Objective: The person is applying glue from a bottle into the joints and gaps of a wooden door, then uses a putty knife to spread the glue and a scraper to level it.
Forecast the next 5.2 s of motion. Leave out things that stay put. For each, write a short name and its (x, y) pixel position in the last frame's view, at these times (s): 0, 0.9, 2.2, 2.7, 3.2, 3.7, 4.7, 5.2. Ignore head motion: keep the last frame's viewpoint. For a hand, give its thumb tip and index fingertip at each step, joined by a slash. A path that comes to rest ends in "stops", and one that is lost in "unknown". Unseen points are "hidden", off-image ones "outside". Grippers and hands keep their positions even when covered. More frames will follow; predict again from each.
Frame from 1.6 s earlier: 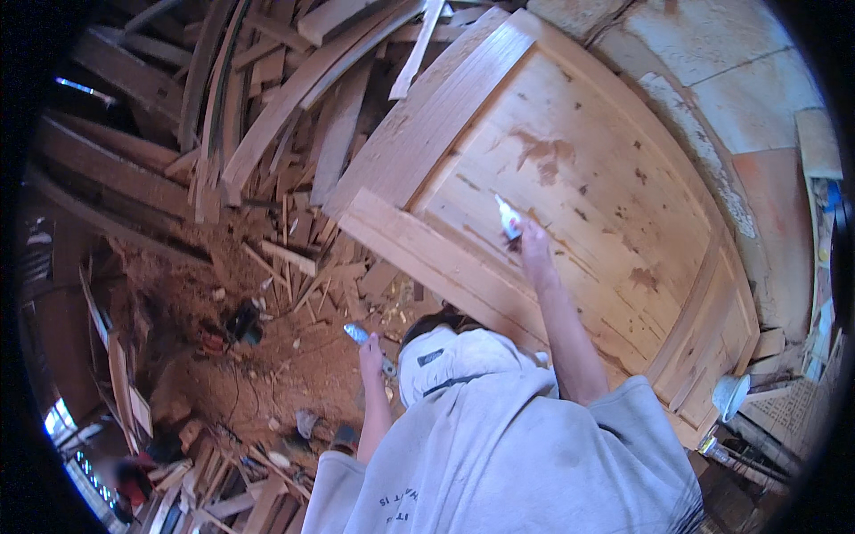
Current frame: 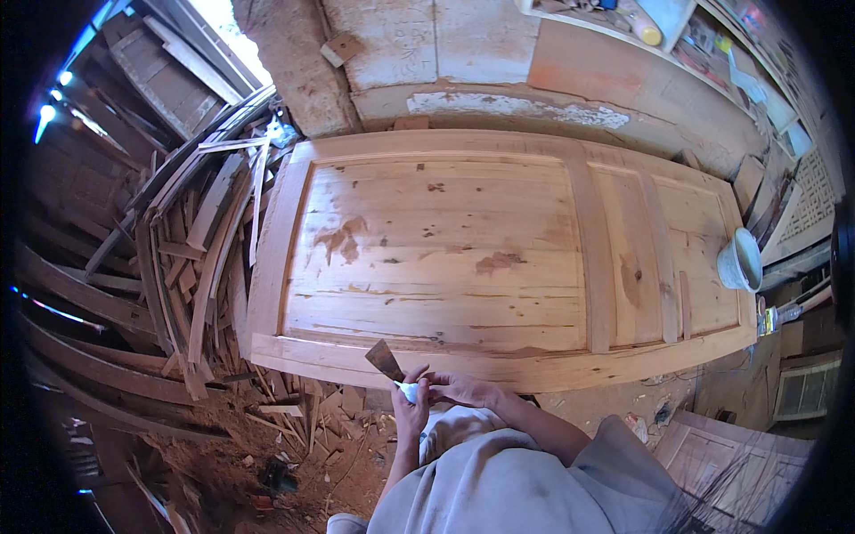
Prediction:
small white glue bottle: (410, 391) (454, 327) (520, 190) (487, 174) (496, 178) (510, 178) (539, 174) (511, 177)
wooden-handled putty knife: (393, 370) (442, 307) (399, 272) (384, 287) stops
left hand: (427, 379)/(427, 368) (466, 314)/(467, 312) (423, 270)/(416, 279) (403, 283)/(399, 294) stops
right hand: (427, 388)/(415, 388) (465, 331)/(457, 319) (523, 187)/(522, 191) (486, 172)/(488, 177) (496, 177)/(500, 179) (508, 176)/(513, 181) (539, 173)/(541, 174) (510, 174)/(513, 179)

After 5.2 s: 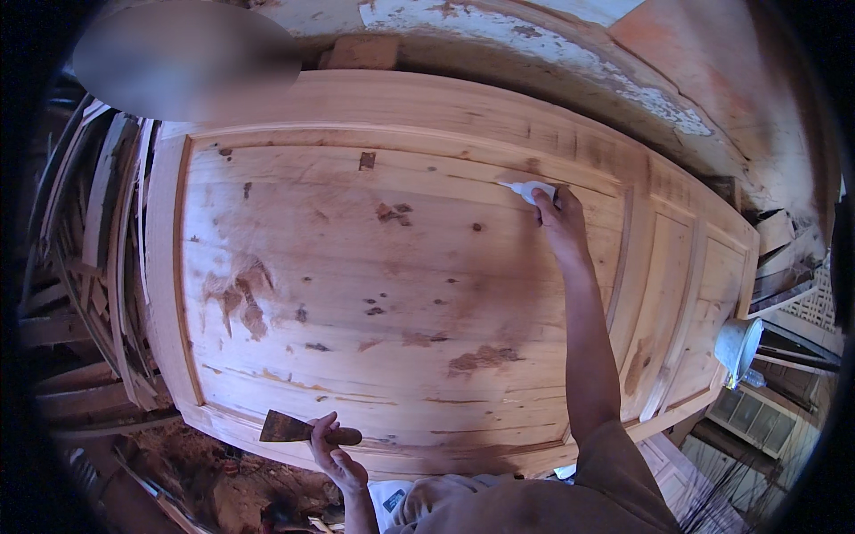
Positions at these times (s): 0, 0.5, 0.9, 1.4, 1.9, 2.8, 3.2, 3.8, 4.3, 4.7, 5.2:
small white glue bottle: (533, 192) (523, 186) (532, 188) (471, 175) (472, 181) (467, 176) (453, 170) (428, 160) (468, 171) (453, 159) (410, 153)
wooden-handled putty knife: (307, 431) (303, 432) (305, 432) (296, 433) (284, 427) (273, 424) (271, 427) (270, 433) stops
left hand: (333, 454)/(330, 416) (328, 454)/(326, 417) (333, 455)/(330, 417) (322, 453)/(320, 420) (313, 446)/(306, 416) (297, 448)/(296, 417) (295, 452)/(293, 420) (295, 457)/(292, 425) stops
right hand: (533, 191)/(534, 194) (522, 185)/(526, 187) (540, 184)/(534, 186) (476, 170)/(473, 174) (473, 175)/(475, 179) (471, 171)/(474, 176) (453, 164)/(459, 168) (427, 155)/(432, 160) (469, 166)/(475, 168) (457, 152)/(457, 160) (409, 148)/(417, 154)

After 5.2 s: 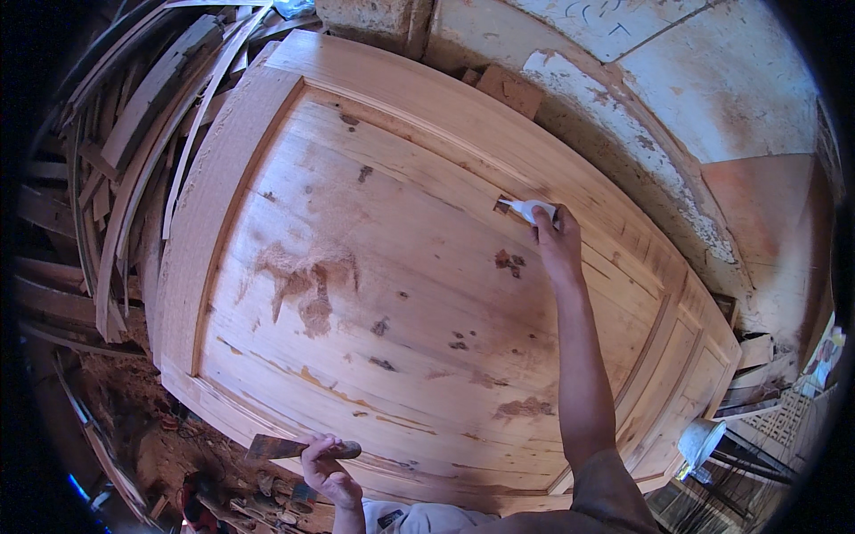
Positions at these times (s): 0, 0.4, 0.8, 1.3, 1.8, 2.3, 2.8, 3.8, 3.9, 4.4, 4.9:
small white glue bottle: (533, 211) (528, 208) (519, 198) (517, 197) (502, 190) (458, 167) (461, 172) (521, 215) (537, 242) (459, 451) outside
wooden-handled putty knife: (302, 449) (301, 446) (297, 446) (294, 447) (295, 448) (293, 444) (289, 443) (295, 458) (296, 462) (369, 493) outside
left hand: (337, 482)/(324, 440) (334, 479)/(321, 439) (330, 480)/(319, 439) (327, 478)/(316, 439) (332, 479)/(320, 439) (328, 473)/(319, 435) (322, 471)/(313, 435) (333, 487)/(322, 445) (335, 490)/(322, 448) (422, 516)/(400, 489) outside
right hand: (537, 207)/(536, 213) (530, 204)/(530, 211) (519, 195)/(523, 200) (518, 194)/(519, 200) (506, 187)/(504, 195) (459, 165)/(464, 172) (460, 171)/(469, 170) (523, 214)/(524, 219) (543, 242)/(540, 244) (455, 458)/(452, 445) outside

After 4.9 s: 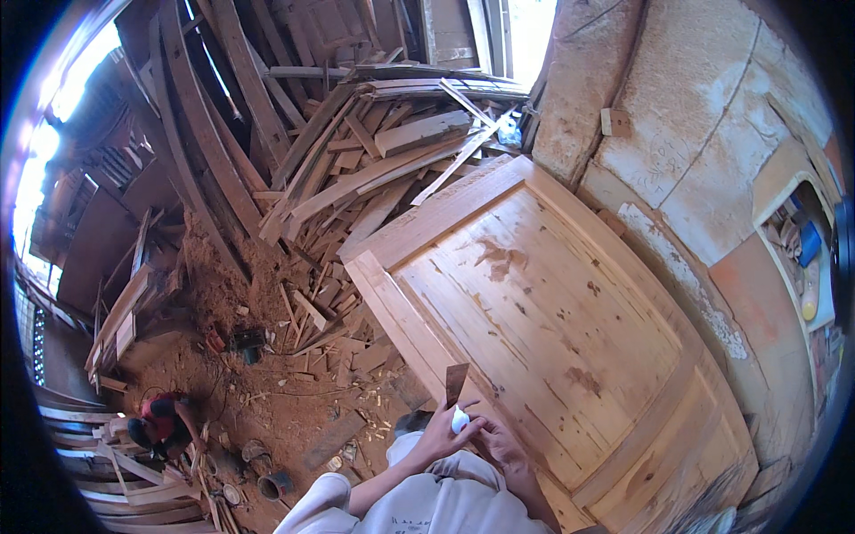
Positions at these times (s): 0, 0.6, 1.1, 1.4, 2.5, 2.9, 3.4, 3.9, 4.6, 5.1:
small white glue bottle: (461, 421) (452, 430) (483, 401) (500, 412) outside outside outside outside outside outside
wooden-handled putty knife: (453, 395) (464, 406) (501, 391) (519, 403) outside outside outside outside outside outside
left hand: (481, 426)/(479, 420) (470, 435)/(471, 416) (496, 415)/(505, 404) (513, 424)/(519, 414) outside outside outside outside outside outside
right hand: (476, 426)/(464, 420) (494, 462)/(490, 452) (408, 519)/(405, 521) (354, 511)/(350, 512) outside outside outside outside outside outside

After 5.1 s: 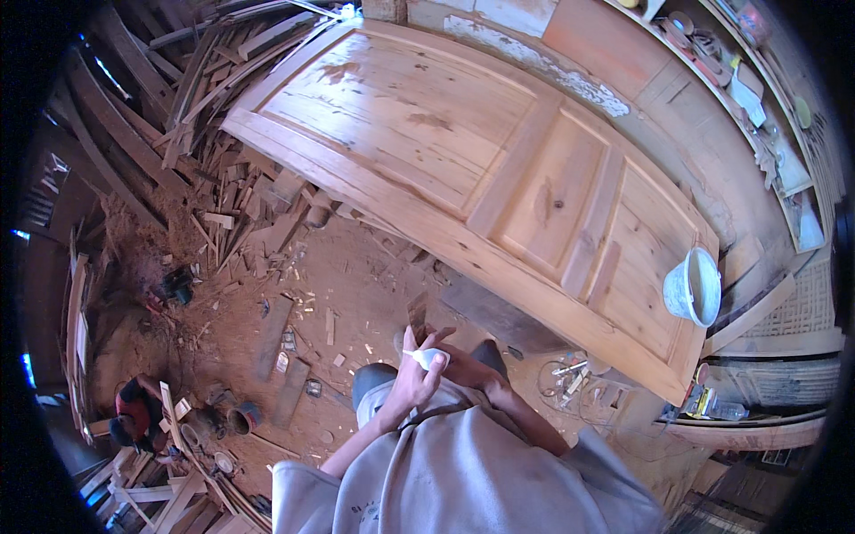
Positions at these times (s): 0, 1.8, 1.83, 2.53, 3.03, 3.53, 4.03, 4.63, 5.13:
wooden-handled putty knife: (419, 334) (556, 83) stops
right hand: (426, 375)/(412, 362) (557, 75)/(561, 83) (557, 75)/(561, 82) (556, 77)/(562, 83) (548, 82)/(554, 88) stops

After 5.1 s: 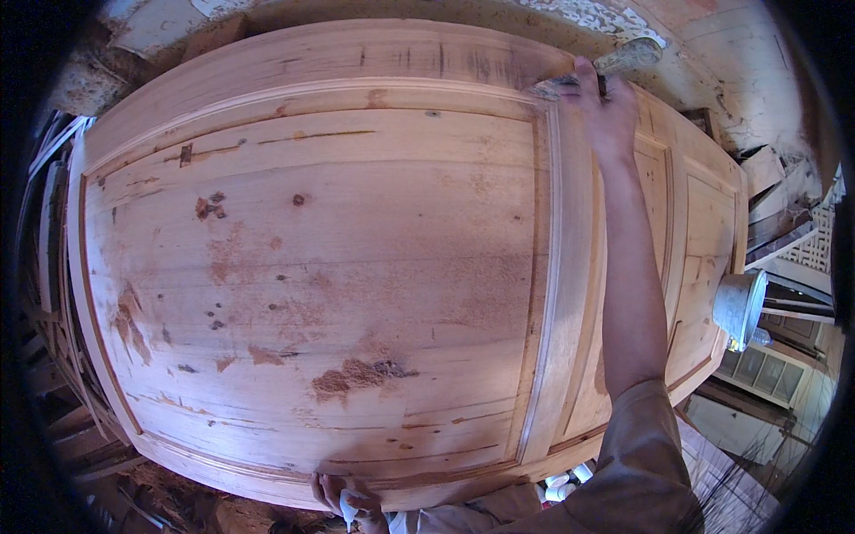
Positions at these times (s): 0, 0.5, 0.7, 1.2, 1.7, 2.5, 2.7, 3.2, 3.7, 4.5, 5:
right hand: (580, 61)/(578, 76) (567, 62)/(570, 69) (567, 64)/(571, 74) (591, 68)/(586, 83) (587, 69)/(583, 85) (574, 67)/(574, 80) (562, 65)/(566, 77) (581, 59)/(579, 76) (570, 63)/(572, 81) (575, 69)/(575, 83) (568, 67)/(570, 82)

